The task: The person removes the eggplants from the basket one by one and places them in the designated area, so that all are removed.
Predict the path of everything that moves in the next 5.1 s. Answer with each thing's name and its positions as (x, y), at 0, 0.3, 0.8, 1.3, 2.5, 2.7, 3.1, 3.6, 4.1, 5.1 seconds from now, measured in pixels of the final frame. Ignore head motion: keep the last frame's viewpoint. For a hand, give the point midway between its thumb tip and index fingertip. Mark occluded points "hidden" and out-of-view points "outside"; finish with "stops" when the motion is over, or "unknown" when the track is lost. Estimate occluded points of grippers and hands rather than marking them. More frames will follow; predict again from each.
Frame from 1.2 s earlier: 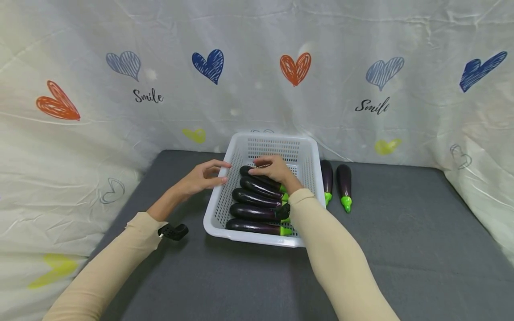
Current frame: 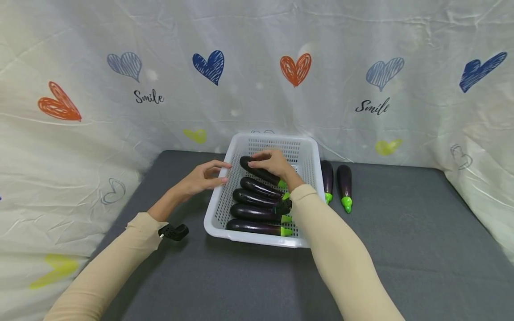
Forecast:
dark purple eggplant: (262, 173) (262, 167) (263, 153) (266, 146) (284, 141) (289, 142) (297, 143) (310, 145) (319, 145) (346, 152)
right hand: (249, 162) (250, 153) (251, 138) (258, 130) (280, 123) (285, 123) (294, 124) (308, 126) (322, 121) (350, 126)

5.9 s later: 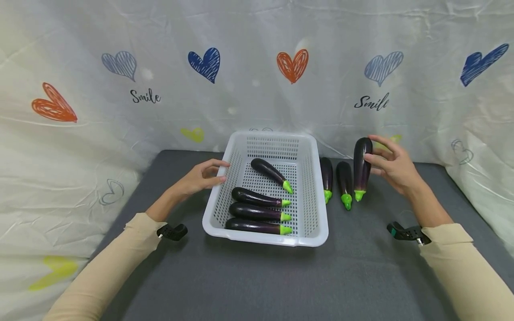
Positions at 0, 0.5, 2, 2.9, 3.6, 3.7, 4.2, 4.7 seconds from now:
dark purple eggplant: (361, 168) (369, 177) (361, 185) (360, 188) stops
right hand: (366, 146) (372, 157) (362, 168) (361, 169) (365, 156) (361, 154) (340, 151) (323, 153)

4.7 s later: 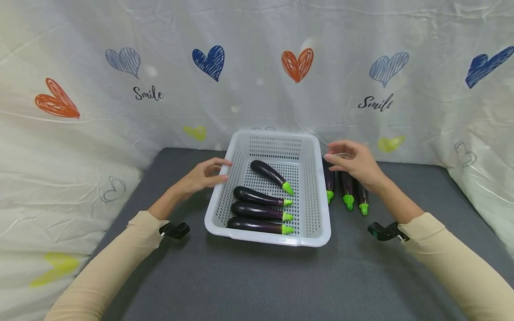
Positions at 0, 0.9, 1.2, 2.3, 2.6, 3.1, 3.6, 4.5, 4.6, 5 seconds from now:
dark purple eggplant: (271, 175) (271, 175) (271, 175) (271, 175) (271, 175) (271, 176) (269, 170) (265, 157) (266, 155) (268, 151)
right hand: (326, 153) (292, 146) (279, 142) (261, 143) (261, 150) (256, 164) (255, 158) (258, 140) (259, 138) (262, 131)

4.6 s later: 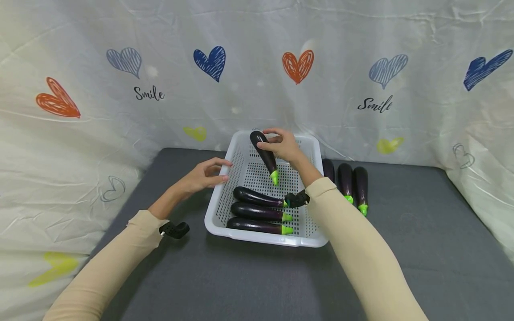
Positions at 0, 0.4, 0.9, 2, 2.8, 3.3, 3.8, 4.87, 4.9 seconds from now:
dark purple eggplant: (266, 155) (268, 151) (273, 149) (282, 149) (294, 150) (308, 155) (320, 158) (346, 163) (346, 164)
right hand: (259, 138) (262, 131) (269, 127) (281, 127) (293, 130) (307, 136) (320, 139) (349, 146) (349, 146)

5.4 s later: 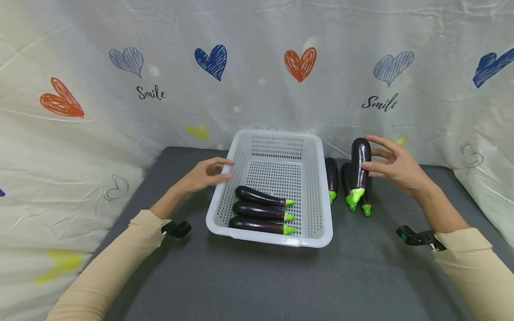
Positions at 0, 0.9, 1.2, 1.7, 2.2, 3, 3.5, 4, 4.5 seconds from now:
dark purple eggplant: (360, 168) (378, 180) (382, 183) (383, 188) (379, 187) (363, 184) stops
right hand: (363, 151) (382, 162) (386, 166) (386, 172) (382, 175) (388, 165) (366, 154) (335, 160) (312, 170)

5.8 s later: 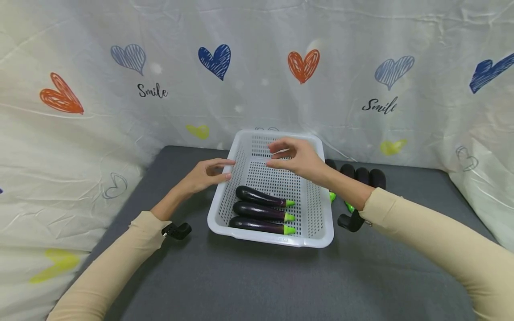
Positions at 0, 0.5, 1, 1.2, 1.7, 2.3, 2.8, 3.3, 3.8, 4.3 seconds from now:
dark purple eggplant: (263, 197) (263, 197) (263, 197) (263, 197) (263, 197) (262, 198) (261, 193) (267, 179) (280, 160) (303, 152)
right hand: (266, 157) (250, 161) (240, 167) (240, 170) (237, 183) (239, 191) (238, 182) (246, 164) (264, 139) (292, 127)

